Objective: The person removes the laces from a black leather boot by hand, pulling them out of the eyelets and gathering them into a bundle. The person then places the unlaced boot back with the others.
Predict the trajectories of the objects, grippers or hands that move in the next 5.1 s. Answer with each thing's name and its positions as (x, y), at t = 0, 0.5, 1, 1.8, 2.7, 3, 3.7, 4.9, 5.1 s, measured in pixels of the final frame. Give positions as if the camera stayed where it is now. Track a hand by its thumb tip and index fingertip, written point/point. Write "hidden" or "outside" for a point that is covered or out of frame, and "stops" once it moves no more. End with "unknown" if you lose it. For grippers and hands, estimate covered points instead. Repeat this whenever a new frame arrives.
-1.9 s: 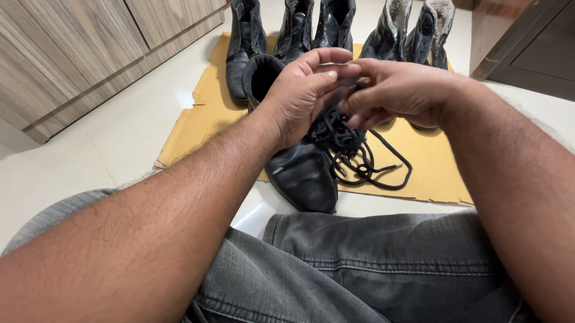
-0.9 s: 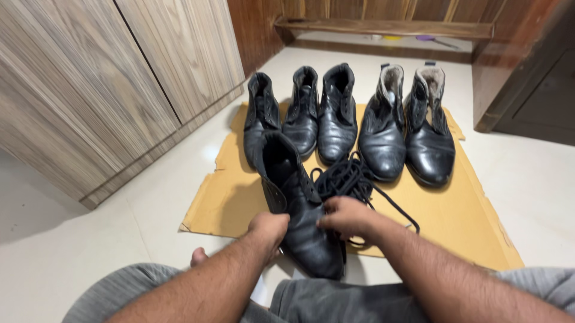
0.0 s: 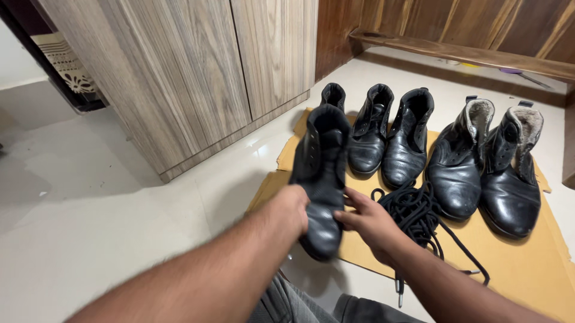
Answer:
black leather boot: (321, 179) (294, 159) (300, 131) (332, 146) stops
bundle of black laces: (413, 215) (413, 215) (413, 215) (395, 229) (399, 267) (402, 267) (450, 301) (452, 317) (449, 314)
left hand: (316, 193)/(319, 196) (278, 175)/(273, 175) (285, 158)/(280, 155) (338, 154)/(324, 129) (364, 277)/(332, 230) (364, 242)/(329, 211) (441, 256)/(408, 213) (450, 267)/(422, 220) (450, 262)/(419, 214)
right hand: (337, 216)/(337, 191) (302, 195)/(308, 169) (293, 203)/(293, 164) (364, 224)/(376, 185) (437, 231)/(454, 213) (423, 258)/(431, 256) (481, 278)/(488, 235) (549, 318)/(559, 258) outside/(560, 264)

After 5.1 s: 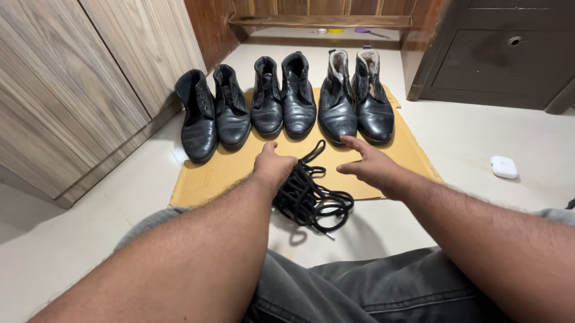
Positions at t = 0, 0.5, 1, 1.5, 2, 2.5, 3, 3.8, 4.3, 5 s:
bundle of black laces: (304, 196) (295, 188) (285, 184) (296, 188) (279, 187) (270, 160) (267, 167) (248, 164) stops
single black shoelace: hidden hidden hidden hidden hidden hidden (314, 187) (282, 98) (343, 76) (375, 120)
left hand: (293, 163)/(273, 144) (275, 168)/(254, 146) (299, 195)/(266, 155) (310, 192)/(293, 177) (279, 185)/(269, 170) (278, 175)/(280, 159) (270, 164)/(268, 155) (232, 131)/(243, 142) (238, 147)/(241, 150) (373, 82)/(371, 85)
right hand: (340, 171)/(344, 140) (320, 171)/(321, 144) (325, 185)/(336, 168) (318, 191)/(315, 176) (308, 168)/(310, 170) (298, 188)/(292, 164) (312, 187)/(313, 187) (330, 73)/(327, 77) outside/(478, 6) (435, 59)/(429, 61)

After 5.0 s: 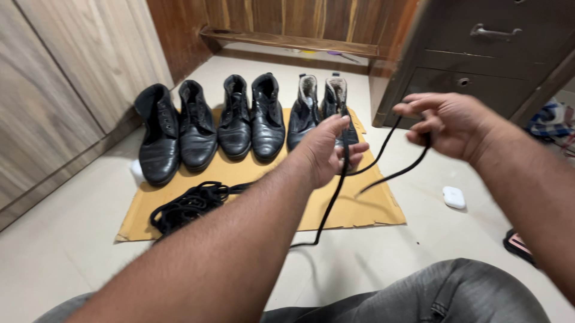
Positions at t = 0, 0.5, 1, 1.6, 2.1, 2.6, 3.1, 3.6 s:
single black shoelace: (346, 157) (368, 194) (373, 194) (378, 214) (356, 225) (350, 209) stops
left hand: (346, 120)/(344, 121) (361, 170)/(362, 167) (376, 112)/(376, 87) (371, 156)/(376, 134) (350, 222)/(342, 196) (302, 239)/(294, 215) (296, 250)/(292, 229) (327, 246)/(314, 227)
right hand: (405, 105)/(399, 106) (365, 195)/(367, 197) (367, 244)/(374, 257) (384, 266)/(390, 274) (379, 272)/(389, 277) (361, 274)/(375, 277) (350, 264)/(354, 270) (336, 237)/(339, 240)

